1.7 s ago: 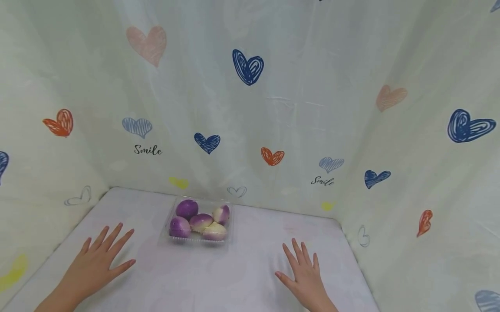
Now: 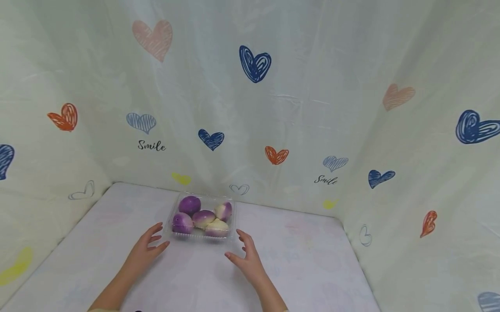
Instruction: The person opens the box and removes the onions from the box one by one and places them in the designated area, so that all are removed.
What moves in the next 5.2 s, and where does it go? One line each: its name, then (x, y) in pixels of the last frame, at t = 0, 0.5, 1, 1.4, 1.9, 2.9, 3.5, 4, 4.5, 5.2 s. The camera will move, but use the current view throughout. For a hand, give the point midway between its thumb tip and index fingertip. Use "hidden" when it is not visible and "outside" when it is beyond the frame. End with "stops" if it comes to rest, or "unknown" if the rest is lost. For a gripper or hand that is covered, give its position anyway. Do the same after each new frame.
clear plastic clamshell box of onions: (202, 218) (202, 218) (203, 220) (210, 223) (218, 228) (222, 228) (224, 228) stops
left hand: (158, 235) (161, 236) (162, 238) (169, 246) (179, 255) (191, 264) (201, 269) (207, 272) stops
right hand: (227, 244) (224, 240) (225, 240) (234, 240) (242, 239) (237, 249) (219, 259) (215, 267) (214, 268) (213, 271)

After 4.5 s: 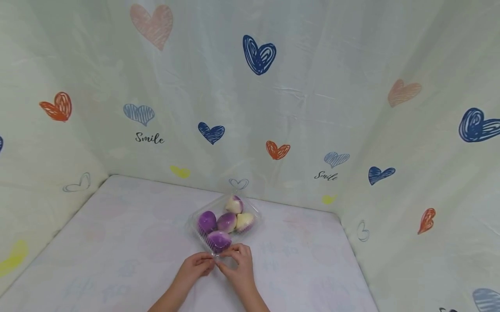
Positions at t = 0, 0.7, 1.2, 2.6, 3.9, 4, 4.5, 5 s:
right hand: (213, 263) (212, 266) (215, 265) (208, 261) (207, 261) (206, 262) (205, 266) (204, 269)

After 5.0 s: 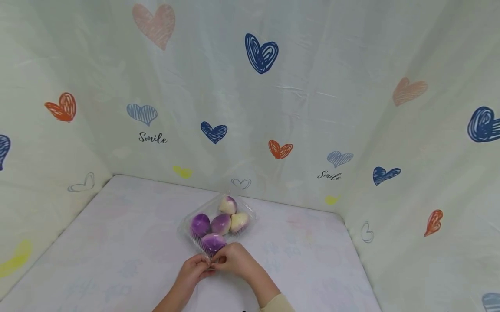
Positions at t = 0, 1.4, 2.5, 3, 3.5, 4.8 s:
clear plastic clamshell box of onions: (218, 224) (216, 223) (216, 221) (213, 223) (207, 226) (197, 226)
left hand: (205, 267) (205, 262) (206, 257) (197, 258) (176, 258) (152, 252)
right hand: (206, 269) (209, 260) (210, 254) (212, 256) (225, 254) (224, 251)

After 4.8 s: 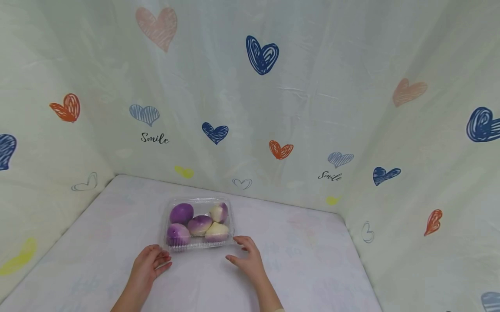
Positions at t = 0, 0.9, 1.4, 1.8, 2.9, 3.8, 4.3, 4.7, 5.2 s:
left hand: (154, 251) (177, 257) (191, 261) (199, 264) (213, 270) (212, 272) (210, 269) stops
right hand: (225, 251) (220, 263) (218, 267) (216, 270) (215, 271) (214, 269) (211, 269) stops

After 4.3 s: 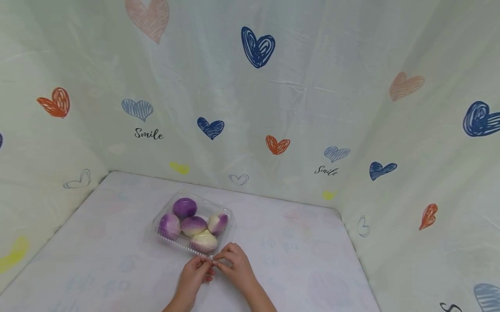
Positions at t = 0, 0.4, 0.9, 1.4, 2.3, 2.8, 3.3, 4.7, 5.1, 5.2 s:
left hand: (206, 266) (205, 266) (204, 267) (204, 264) (202, 262) (205, 265) (203, 266) (206, 262) (190, 258) (176, 255)
right hand: (208, 265) (206, 265) (206, 265) (206, 262) (205, 259) (208, 262) (207, 260) (212, 246) (217, 242) (218, 241)

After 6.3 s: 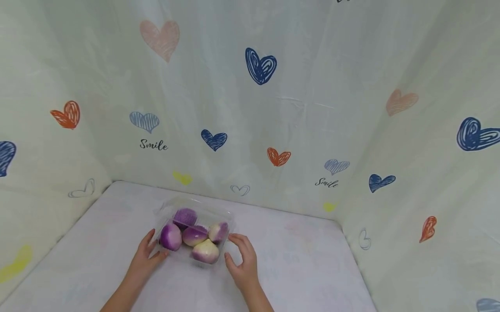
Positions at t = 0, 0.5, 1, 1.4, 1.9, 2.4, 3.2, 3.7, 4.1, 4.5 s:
clear plastic clamshell box of onions: (194, 233) (197, 232) (203, 229) (206, 226) stops
left hand: (153, 244) (159, 244) (166, 243) (171, 239) stops
right hand: (223, 248) (231, 229) (239, 210) (244, 200) (247, 192) (247, 191) (230, 212) (211, 220) (195, 226) (185, 229)

